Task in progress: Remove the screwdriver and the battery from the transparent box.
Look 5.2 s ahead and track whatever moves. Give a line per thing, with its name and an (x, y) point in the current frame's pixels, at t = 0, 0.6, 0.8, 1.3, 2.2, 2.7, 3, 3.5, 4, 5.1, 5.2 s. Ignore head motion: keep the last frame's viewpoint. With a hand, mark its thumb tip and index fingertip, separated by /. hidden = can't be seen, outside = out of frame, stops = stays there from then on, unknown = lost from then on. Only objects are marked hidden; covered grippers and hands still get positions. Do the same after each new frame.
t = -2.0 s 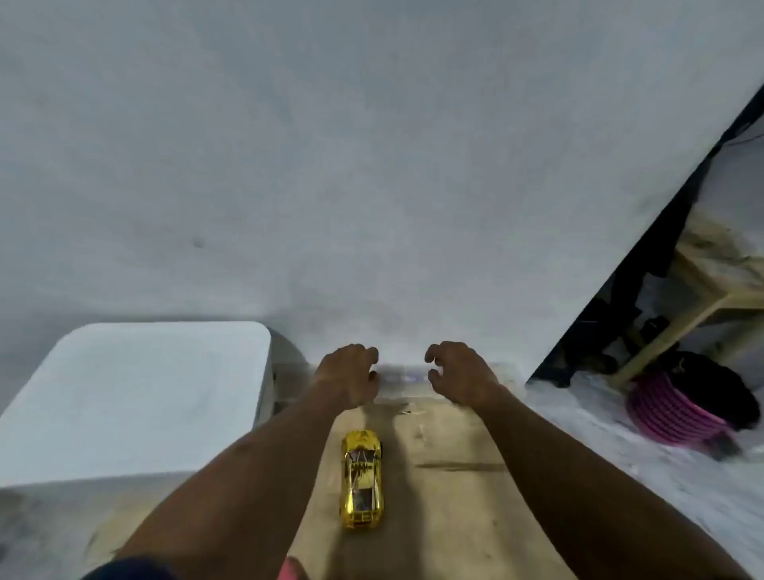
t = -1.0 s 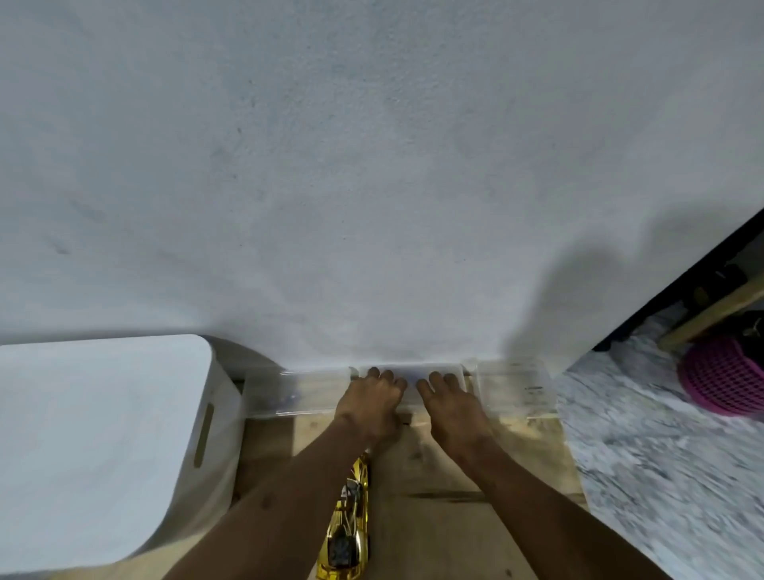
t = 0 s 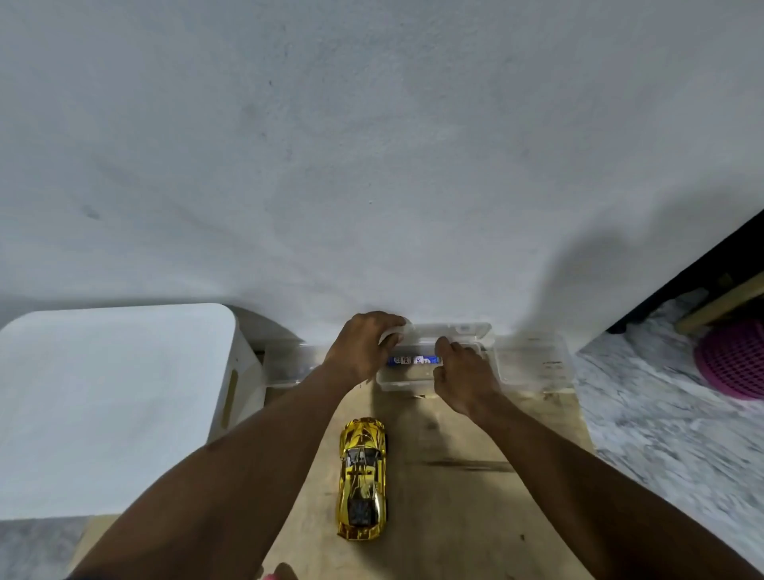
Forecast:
bunch of blue batteries: (415, 360) (396, 360) (394, 367) (410, 366) (439, 365) (440, 364) (441, 373) (444, 431) (465, 375) (447, 447) (447, 449)
left hand: (398, 334)/(404, 319) (396, 332)/(401, 318) (396, 333)/(400, 319) (395, 335)/(400, 321) (387, 337)/(397, 322) (389, 336)/(395, 322) (390, 336)/(396, 323) (391, 346)/(394, 333) (390, 373)/(398, 353) (373, 385)/(378, 364) (363, 385)/(367, 363)
right hand: (438, 367)/(440, 349) (397, 372)/(396, 357) (392, 379)/(392, 362) (382, 378)/(383, 375) (449, 366)/(426, 350) (452, 366)/(432, 357) (431, 371)/(416, 359) (427, 415)/(425, 429) (442, 374)/(450, 348) (430, 436)/(443, 415) (431, 437)/(440, 412)

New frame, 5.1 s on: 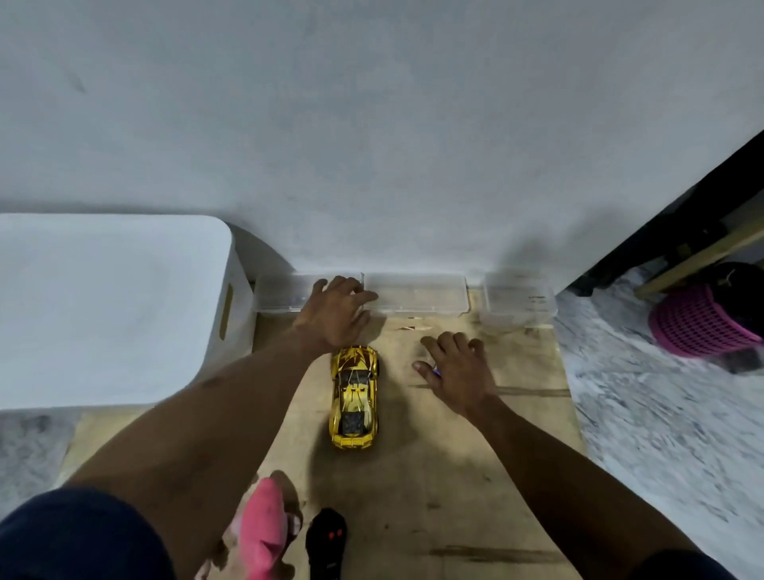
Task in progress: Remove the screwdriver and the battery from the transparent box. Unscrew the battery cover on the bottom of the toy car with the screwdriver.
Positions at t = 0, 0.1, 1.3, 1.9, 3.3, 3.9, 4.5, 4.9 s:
gold toy car: (353, 397) (353, 397) (353, 397) (353, 397) (353, 397) (357, 393) (354, 383) (378, 343)
bunch of blue batteries: (436, 372) (435, 373) hidden hidden (445, 386) stops
clear-handled screwdriver: hidden hidden hidden (296, 300) (388, 328) (412, 323) (407, 281) (459, 226)
long transparent lidded box: (301, 293) (301, 293) (309, 292) (301, 279) (274, 314) stops
left hand: (369, 311)/(373, 293) (359, 310)/(362, 292) (294, 309)/(307, 274) (280, 252)/(297, 238) (338, 345)/(327, 336) (352, 386)/(361, 335) (354, 337)/(364, 323) (361, 324)/(381, 299)
right hand: (420, 362)/(432, 345) (421, 362)/(429, 342) (330, 314)/(320, 284) (333, 308)/(322, 300) (397, 342)/(404, 337) (422, 344)/(423, 339) (398, 285)/(401, 278) (448, 239)/(444, 231)

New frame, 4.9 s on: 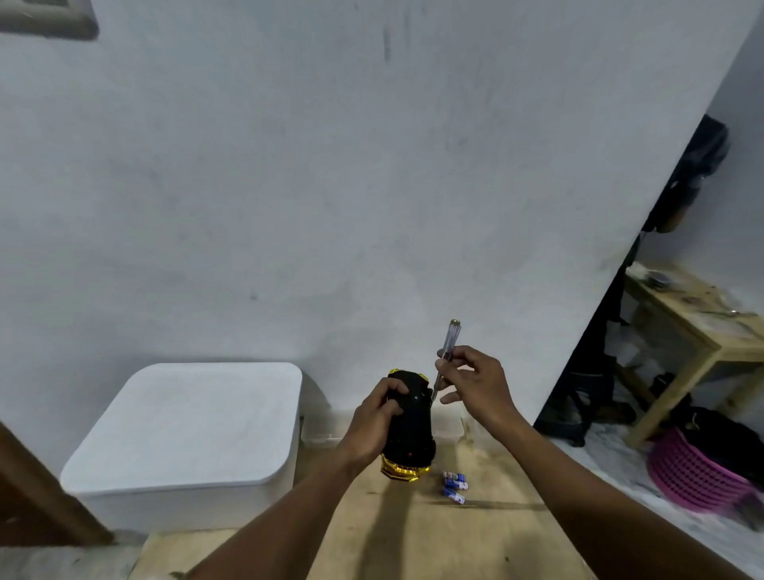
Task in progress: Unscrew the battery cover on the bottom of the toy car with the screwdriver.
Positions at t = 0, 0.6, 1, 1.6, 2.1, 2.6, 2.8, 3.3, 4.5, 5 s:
gold toy car: (408, 425) (404, 422) (400, 422) (398, 426) (398, 425) (394, 422) (391, 421) (387, 421) (382, 420) (379, 421)
clear-handled screwdriver: (445, 356) (435, 355) (428, 358) (430, 364) (426, 367) (411, 370) (408, 368) (401, 370) stops
black battery cover: (409, 422) (406, 418) (401, 418) (401, 423) (401, 422) (396, 419) (394, 419) (389, 419) (384, 419) (381, 420)
left hand: (399, 411)/(409, 398) (408, 399)/(395, 398) (400, 400)/(401, 396) (401, 403)/(400, 400) (403, 400)/(400, 400) (399, 404)/(396, 392) (397, 405)/(394, 390) (398, 401)/(390, 390) (394, 401)/(384, 391) (390, 403)/(381, 393)
right hand: (441, 363)/(439, 359) (430, 361)/(430, 345) (425, 362)/(425, 347) (427, 369)/(427, 354) (424, 375)/(420, 362) (409, 366)/(413, 339) (411, 363)/(410, 334) (404, 368)/(404, 337) (405, 365)/(402, 330) (403, 364)/(398, 334)

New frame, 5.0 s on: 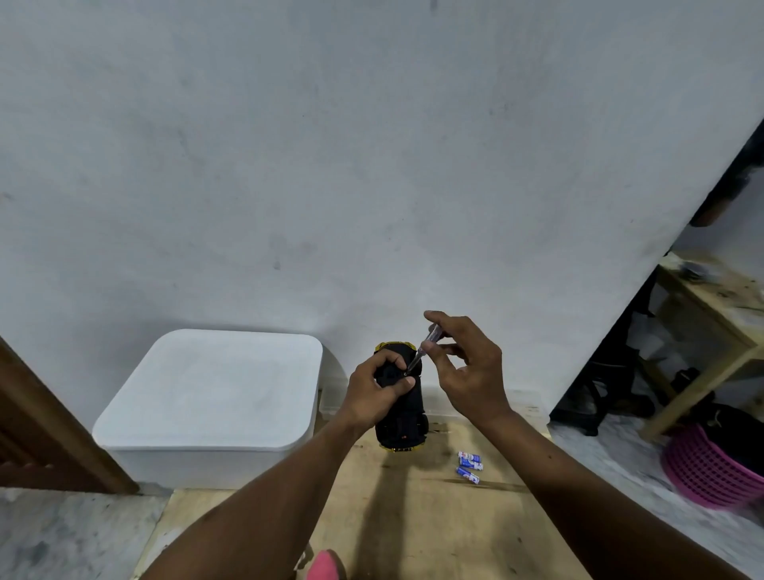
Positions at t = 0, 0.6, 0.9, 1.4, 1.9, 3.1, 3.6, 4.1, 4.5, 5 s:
gold toy car: (401, 398) (398, 396) (400, 394) (400, 394) (399, 393) (397, 390) (394, 387) (398, 397) (400, 443) (401, 453)
clear-handled screwdriver: (425, 347) (418, 347) (417, 343) (414, 341) (417, 338) (415, 332) (415, 331) (454, 340) (472, 519) (464, 533)
black battery cover: (403, 397) (400, 396) (402, 391) (402, 392) (400, 391) (399, 388) (396, 385) (399, 395) (402, 442) (402, 449)
left hand: (413, 381)/(405, 371) (409, 380)/(400, 368) (406, 385)/(399, 363) (405, 387)/(398, 366) (404, 387)/(397, 365) (404, 384)/(397, 362) (402, 380)/(394, 358) (399, 388)/(396, 368) (399, 432)/(399, 413) (393, 429)/(402, 414)
right hand: (430, 343)/(428, 311) (421, 345)/(419, 313) (422, 341)/(421, 310) (420, 339)/(418, 311) (421, 339)/(422, 303) (422, 332)/(424, 290) (419, 334)/(421, 295) (469, 330)/(489, 290) (469, 506)/(462, 479) (449, 454)/(449, 439)

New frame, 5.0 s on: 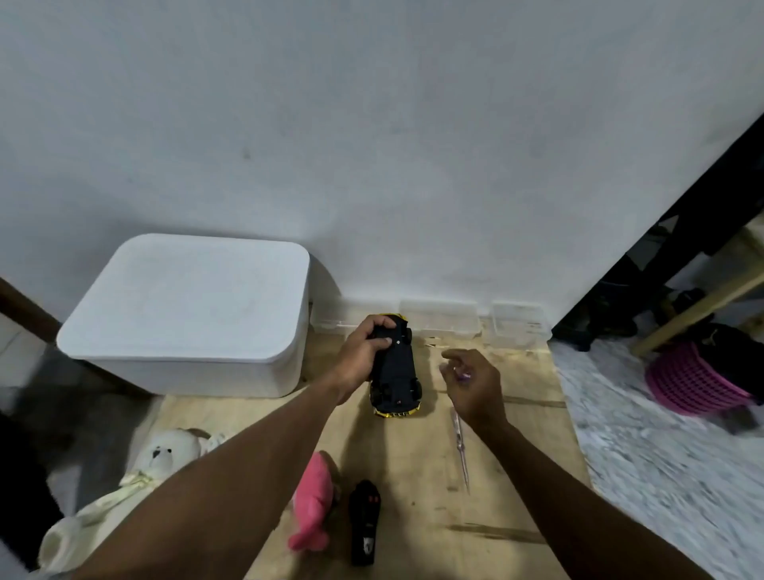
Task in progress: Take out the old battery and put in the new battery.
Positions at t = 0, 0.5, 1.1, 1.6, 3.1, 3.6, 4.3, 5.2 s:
gold toy car: (393, 367) (395, 354) (363, 365) (379, 355) (387, 350) (382, 343) (382, 332) (378, 396)
bunch of blue batteries: hidden (387, 343) (362, 362) (379, 352) (386, 353) (402, 323) (390, 337) (445, 369)
black battery cover: (394, 364) (409, 346) (412, 409) stops
left hand: (386, 343)/(396, 328) (374, 332)/(400, 311) (339, 351)/(355, 326) (357, 349)/(370, 317) (366, 334)/(379, 303) (358, 332)/(368, 299) (363, 320)/(368, 289) (364, 378)/(364, 359)
right hand: (444, 368)/(445, 353) (404, 346)/(397, 336) (414, 398)/(409, 396) (390, 346)/(390, 331) (385, 337)/(390, 327) (410, 308)/(406, 317) (396, 328)/(398, 326) (428, 327)/(433, 345)

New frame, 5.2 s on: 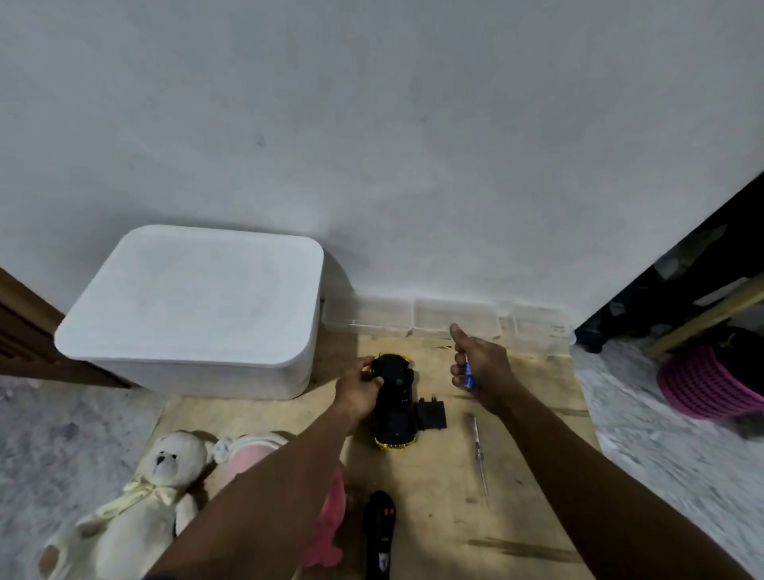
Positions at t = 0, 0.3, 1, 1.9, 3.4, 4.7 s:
gold toy car: (393, 401) (388, 402) (388, 364) (388, 364) (388, 364) (388, 402)
bunch of blue batteries: (468, 375) (472, 378) hidden hidden (562, 319) (537, 323)
small transparent lidded box: (541, 328) (541, 328) (541, 328) (556, 321) (577, 308) (551, 326)
left hand: (379, 381)/(379, 360) (374, 381)/(369, 353) (514, 338)/(517, 327) (525, 343)/(528, 312) (540, 301)/(544, 294) (399, 359)/(396, 340)
right hand: (451, 330)/(455, 350) (454, 336)/(460, 363) (559, 360)/(575, 345) (543, 337)/(542, 327) (561, 312)/(559, 311) (491, 392)/(479, 357)

